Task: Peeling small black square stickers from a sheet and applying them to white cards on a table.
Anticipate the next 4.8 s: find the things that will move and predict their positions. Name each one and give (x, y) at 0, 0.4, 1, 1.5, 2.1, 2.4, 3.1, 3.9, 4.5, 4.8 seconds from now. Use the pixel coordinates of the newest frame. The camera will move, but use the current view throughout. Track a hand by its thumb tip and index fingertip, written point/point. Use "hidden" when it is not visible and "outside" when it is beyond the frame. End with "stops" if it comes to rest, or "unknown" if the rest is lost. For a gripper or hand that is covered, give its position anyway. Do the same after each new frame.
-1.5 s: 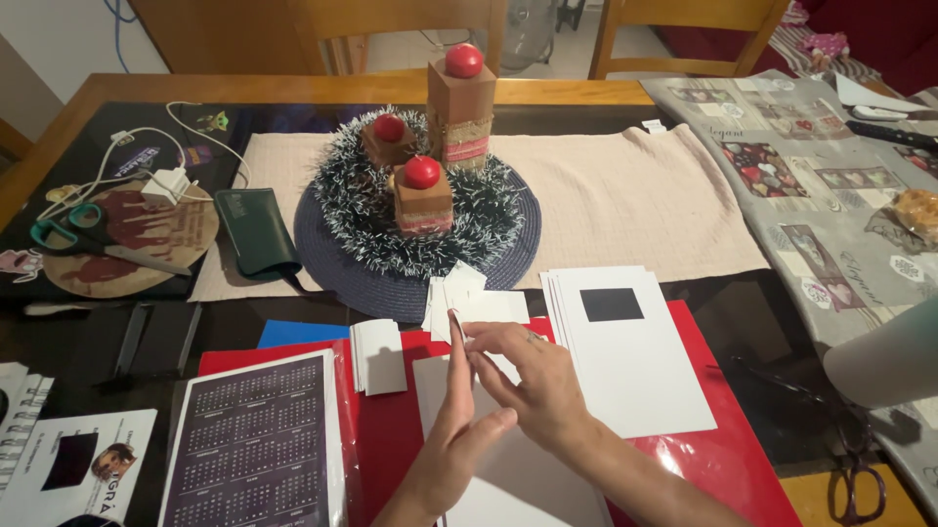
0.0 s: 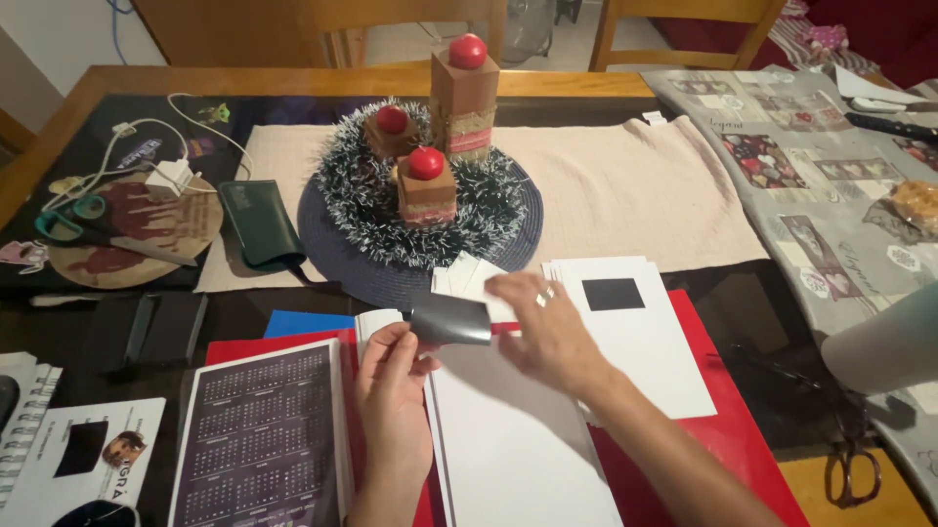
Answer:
black rectangular sticker: (450, 321) (510, 327) (501, 372) (498, 375) (495, 375) stops
left hand: (408, 340)/(409, 330) (425, 342)/(435, 328) (519, 496)/(496, 434) (519, 501)/(495, 439) (521, 508)/(495, 443) stops
right hand: (502, 327)/(489, 288) (552, 332)/(554, 337) (538, 370)/(544, 391) (532, 370)/(539, 390) (530, 370)/(540, 391) (528, 370)/(540, 393) (528, 369)/(545, 394) (517, 375)/(539, 392) (516, 378)/(543, 388) (510, 380)/(545, 380)

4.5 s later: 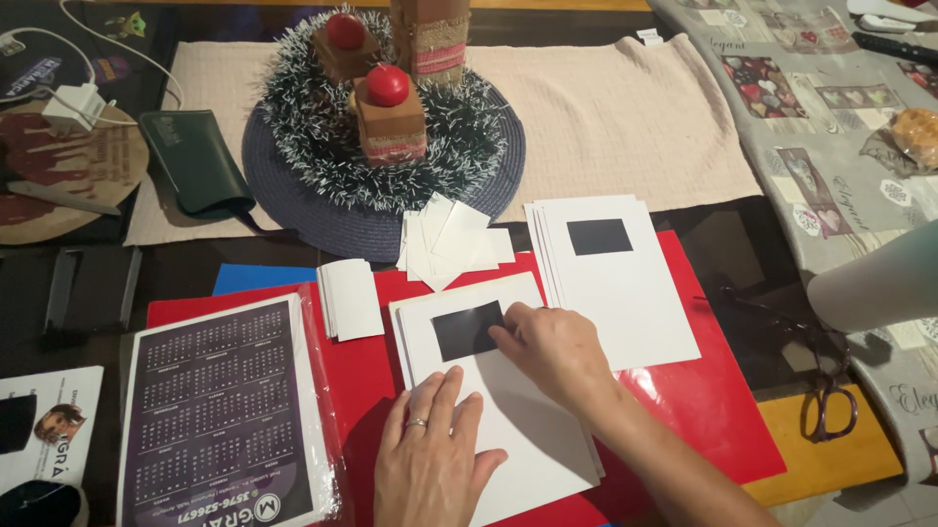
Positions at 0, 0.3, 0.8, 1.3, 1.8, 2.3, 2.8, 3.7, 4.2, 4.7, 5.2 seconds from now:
black rectangular sticker: (469, 329) (468, 329) (464, 330) (464, 330) (464, 330) (464, 330) (464, 330) (488, 351) (509, 362) (642, 216) (605, 242)
white card: (498, 394) (498, 394) (498, 394) (498, 394) (498, 394) (498, 394) (498, 394) (507, 398) (521, 436) (644, 285) (614, 286)
left hand: (500, 458)/(473, 400) (499, 456)/(472, 402) (497, 455)/(473, 396) (499, 452)/(468, 398) (496, 454)/(472, 396) (498, 451)/(473, 398) (497, 454)/(472, 397) (520, 492)/(516, 485) unknown
right hand: (497, 330)/(526, 339) (491, 331)/(528, 331) (477, 369)/(475, 308) (454, 386)/(430, 344) (519, 362)/(504, 315) (448, 366)/(435, 311) (512, 377)/(491, 330) (656, 409)/(617, 416) (619, 435)/(600, 439) (694, 310)/(717, 342) (666, 311)/(707, 324)

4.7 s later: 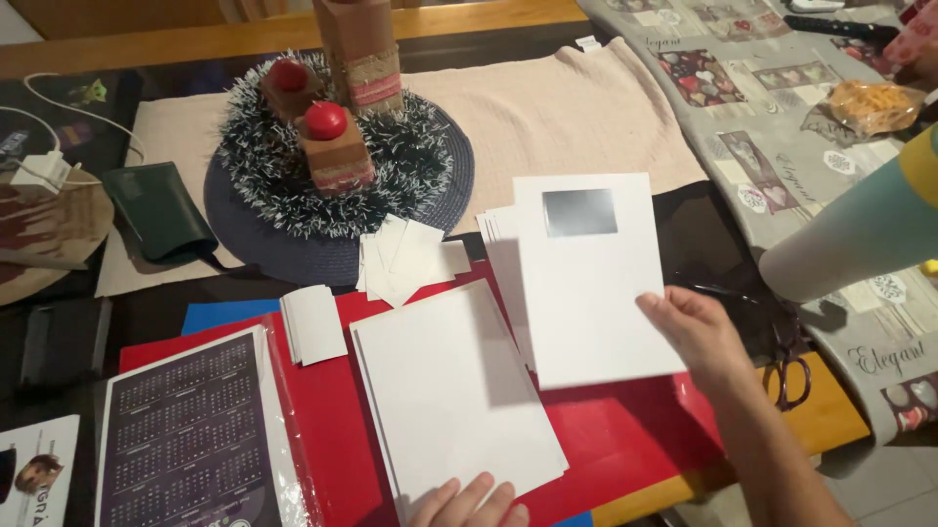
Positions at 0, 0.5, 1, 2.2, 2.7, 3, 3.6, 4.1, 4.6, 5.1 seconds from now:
black rectangular sticker: (579, 212) (555, 241) stops
white card: (594, 278) (573, 283) stops
black rectangular sticker: hidden hidden hidden hidden hidden hidden (397, 270) (379, 283) (363, 295) (371, 291)
white sticker backing paper: (315, 324) (315, 324) (315, 324) (315, 324) (306, 315) (312, 315) hidden hidden hidden (376, 288)
left hand: (528, 523)/(522, 507) (473, 482)/(446, 438) (510, 505)/(472, 438) (460, 445)/(464, 427) (444, 446)/(462, 430) (445, 442)/(464, 438) (420, 330)/(389, 269) (424, 356)/(401, 292) (436, 364)/(383, 292) (445, 361)/(390, 299)
right hand: (643, 297)/(666, 325) (622, 301)/(663, 309) (468, 334)/(460, 310) (403, 307)/(385, 296) (307, 358)/(328, 322) (327, 337)/(334, 341) (410, 271)/(442, 290) (370, 304)/(369, 291) (376, 306)/(374, 298) (380, 303)/(382, 295)

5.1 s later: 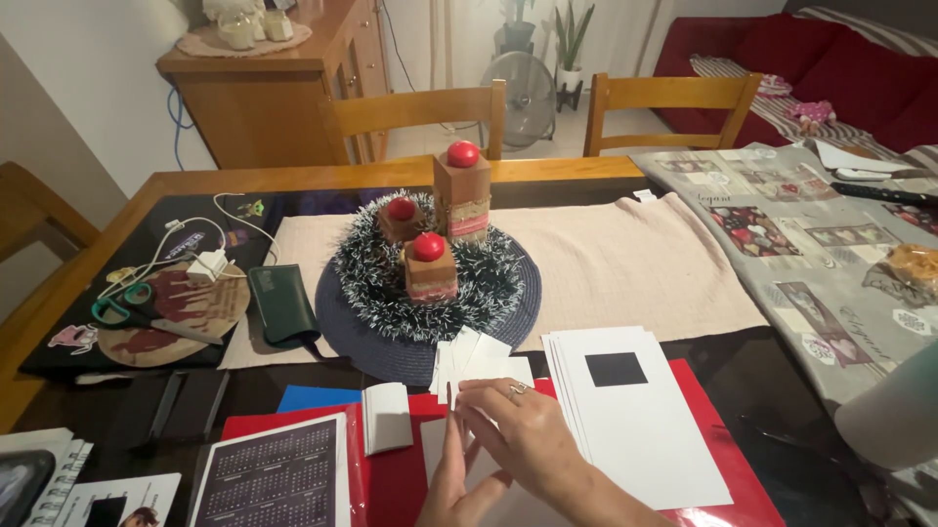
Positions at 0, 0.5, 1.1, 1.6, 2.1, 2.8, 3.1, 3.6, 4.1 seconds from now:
left hand: (505, 475)/(458, 405) (505, 478)/(464, 394) (498, 487)/(460, 398) (500, 487)/(462, 392) (499, 483)/(469, 394) (498, 485)/(474, 391) (499, 483)/(462, 398) (498, 485)/(460, 389) (499, 485)/(459, 390)

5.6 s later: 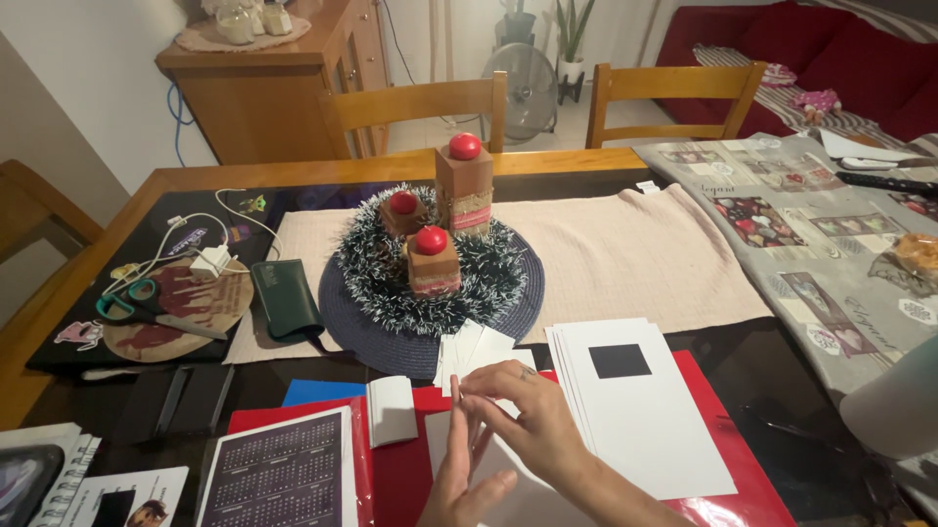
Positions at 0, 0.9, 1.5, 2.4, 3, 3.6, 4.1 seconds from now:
left hand: (508, 473)/(454, 380) (509, 475)/(455, 384) (509, 473)/(452, 380) (508, 473)/(453, 378) (452, 423)/(451, 395) (451, 421)/(455, 413) (445, 418)/(453, 412)

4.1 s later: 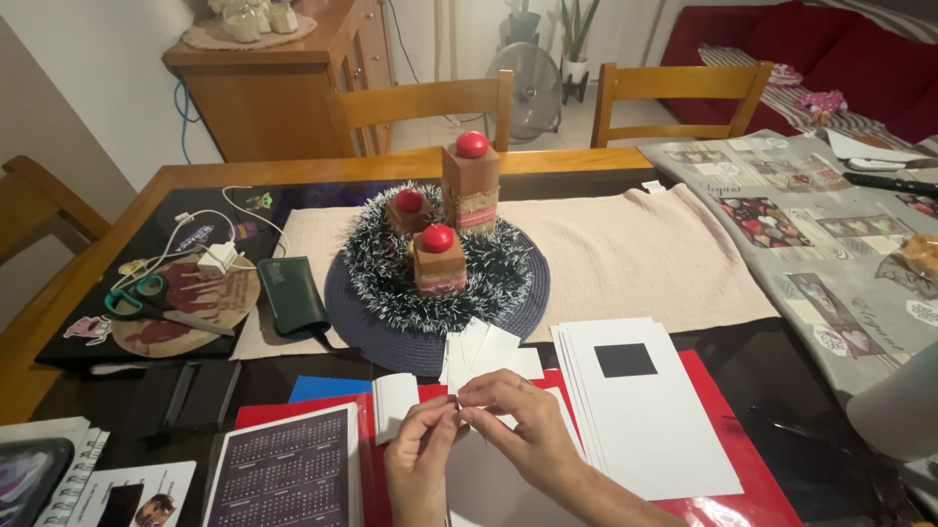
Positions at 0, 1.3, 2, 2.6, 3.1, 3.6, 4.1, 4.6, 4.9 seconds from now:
black rectangular sticker: (456, 403) (454, 399) (461, 391) (460, 391) (454, 396) (515, 408) (494, 443) (510, 459) (537, 449)
white sticker backing paper: hidden hidden (486, 372) (508, 354) stops
left hand: (449, 416)/(458, 410) (455, 418)/(459, 413) (442, 414)/(448, 416) (427, 411)/(435, 413) (421, 412)/(429, 405) (440, 429)/(447, 427) (463, 453)/(461, 462) (461, 475)/(471, 465) (464, 506)/(455, 460)
right hand: (466, 413)/(460, 405) (457, 420)/(462, 402) (508, 364)/(517, 368) (549, 340)/(558, 354) (464, 440)/(483, 409) (556, 393)/(555, 398) (529, 426)/(528, 384) (548, 432)/(554, 440) (571, 422)/(578, 430)

